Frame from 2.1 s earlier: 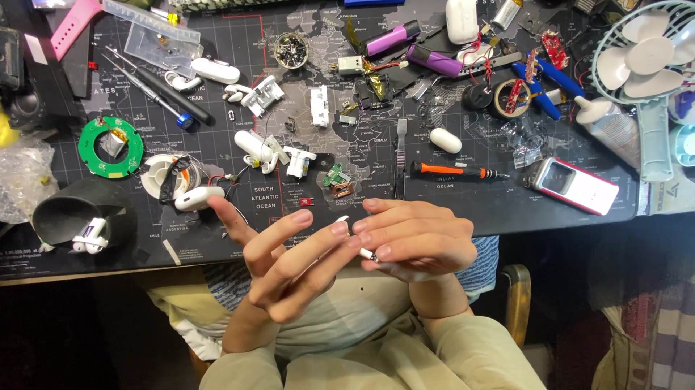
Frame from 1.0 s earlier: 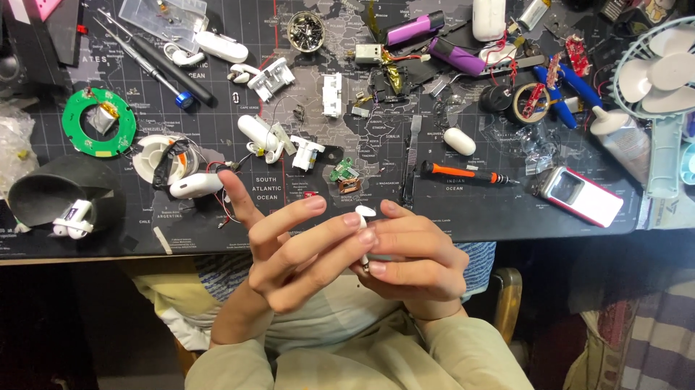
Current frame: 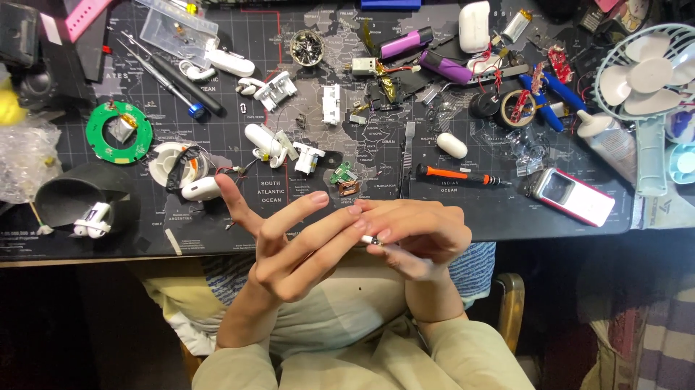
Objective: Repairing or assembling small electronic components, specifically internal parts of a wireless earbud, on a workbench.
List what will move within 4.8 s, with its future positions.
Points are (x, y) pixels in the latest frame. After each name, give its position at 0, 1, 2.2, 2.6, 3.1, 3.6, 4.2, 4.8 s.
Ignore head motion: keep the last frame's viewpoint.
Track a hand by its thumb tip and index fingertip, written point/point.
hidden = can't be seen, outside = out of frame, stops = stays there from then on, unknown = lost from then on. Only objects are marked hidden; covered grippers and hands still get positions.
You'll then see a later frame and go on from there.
white wireless earbud: (367, 238) (364, 237) (359, 255) (358, 256) stops
left hand: (365, 229)/(377, 232) (355, 240)/(360, 233) (355, 254)/(346, 265) (351, 255)/(339, 265) stops
right hand: (372, 249)/(379, 241) (384, 240)/(380, 234) (377, 255)/(371, 248) (376, 254)/(372, 249) stops

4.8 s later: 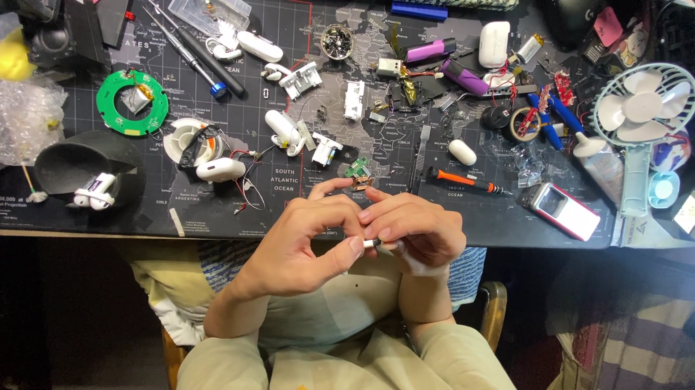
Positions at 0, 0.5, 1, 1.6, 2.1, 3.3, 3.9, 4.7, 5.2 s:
white wireless earbud: (368, 243) (376, 224) (381, 220) (374, 222) (374, 221) (376, 229) (377, 233) (382, 219) (379, 198)
left hand: (364, 241)/(354, 251) (379, 258)/(380, 222) (376, 219)/(376, 209) (378, 218)/(375, 212) (377, 219)/(374, 214) (377, 228)/(374, 221) (376, 232)/(373, 224) (383, 211)/(381, 211) (377, 190)/(378, 193)
right hand: (387, 242)/(383, 236) (414, 228)/(413, 221) (406, 229)/(403, 220) (404, 226)/(401, 213) (405, 222)/(402, 213) (408, 237)/(403, 224) (406, 240)/(398, 230) (392, 224)/(393, 217) (381, 203)/(384, 196)

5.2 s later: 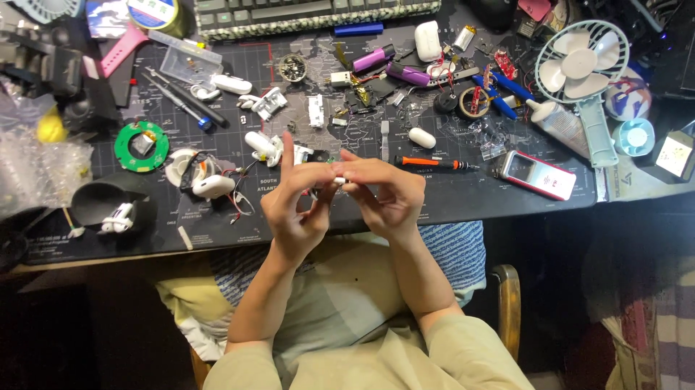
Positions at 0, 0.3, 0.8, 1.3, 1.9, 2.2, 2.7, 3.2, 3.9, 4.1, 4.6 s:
white wireless earbud: (339, 181) (333, 180) (342, 194) (345, 197) (339, 160) (335, 163) (329, 178) (326, 176) (324, 174) stops
left hand: (337, 175)/(335, 176) (330, 176)/(329, 177) (338, 193)/(340, 193) (342, 193)/(345, 194) (340, 187)/(320, 161) (321, 176)/(320, 160) (308, 181)/(312, 165) (316, 184)/(314, 169) (317, 179)/(315, 162) (307, 177)/(314, 162) (312, 175)/(309, 153)
right hand: (341, 185)/(343, 179) (337, 182)/(335, 176) (342, 193)/(344, 187) (344, 193)/(346, 188) (349, 165)/(351, 163) (348, 170)/(353, 171) (343, 181)/(348, 189) (335, 183)/(340, 187) (329, 186)/(335, 185) (331, 185)/(336, 184) (336, 183)/(341, 179)

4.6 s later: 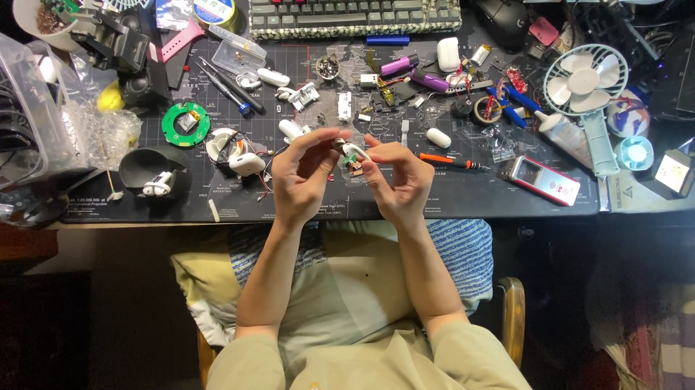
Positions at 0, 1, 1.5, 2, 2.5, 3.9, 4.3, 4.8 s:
white wireless earbud: (354, 149) (345, 158) (357, 150) (343, 94) (372, 22) (366, 49) (366, 51) (372, 65)
left hand: (341, 153)/(340, 132) (335, 152)/(340, 147) (346, 153)/(351, 143) (346, 104)/(341, 83) (364, 33)/(371, 12) (361, 51)/(368, 36) (362, 51)/(367, 40) (376, 65)/(380, 47)
right hand: (362, 162)/(366, 159) (348, 168)/(356, 163) (355, 155)/(356, 141) (347, 103)/(347, 89) (373, 34)/(373, 22) (366, 60)/(368, 49) (359, 67)/(366, 47) (373, 60)/(371, 58)

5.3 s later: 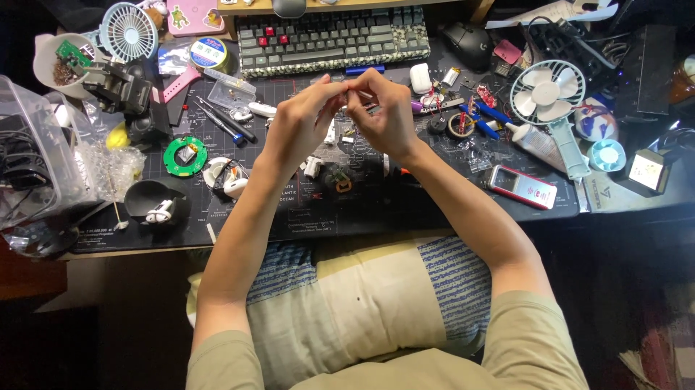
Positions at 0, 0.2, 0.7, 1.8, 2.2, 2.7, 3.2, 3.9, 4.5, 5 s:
white wireless earbud: (343, 102) (343, 103) (335, 95) (332, 94) (338, 88) (341, 92) (338, 95) (341, 97) stops
left hand: (339, 103)/(347, 84) (339, 106)/(346, 90) (341, 95)/(330, 88) (334, 100)/(327, 89) (338, 101)/(333, 84) (336, 106)/(333, 90) (335, 107)/(331, 91) (331, 104)/(331, 92) (338, 106)/(336, 99) (343, 104)/(339, 101)
right hand: (348, 94)/(346, 97) (342, 95)/(341, 97) (344, 95)/(335, 82) (337, 106)/(336, 88) (343, 103)/(345, 91) (342, 104)/(349, 93) (346, 104)/(348, 96) (342, 113)/(351, 104) (346, 109)/(355, 106) (345, 108)/(356, 105)

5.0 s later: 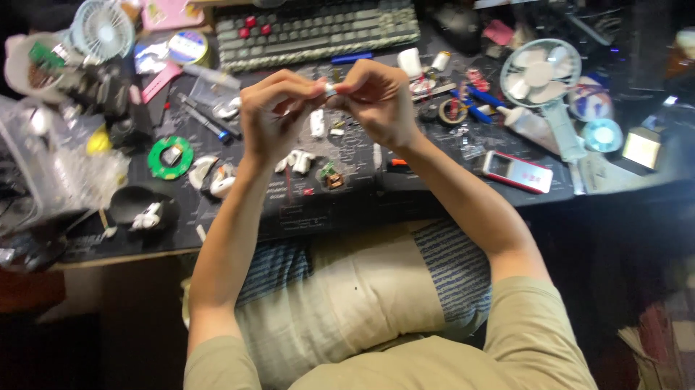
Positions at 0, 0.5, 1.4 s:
white wireless earbud: (329, 90) (310, 86) (85, 182)
left hand: (328, 95)/(323, 93) (321, 93)/(318, 76) (90, 196)/(83, 180)
right hand: (331, 100)/(341, 96) (328, 95)/(314, 89) (341, 82)/(330, 70)

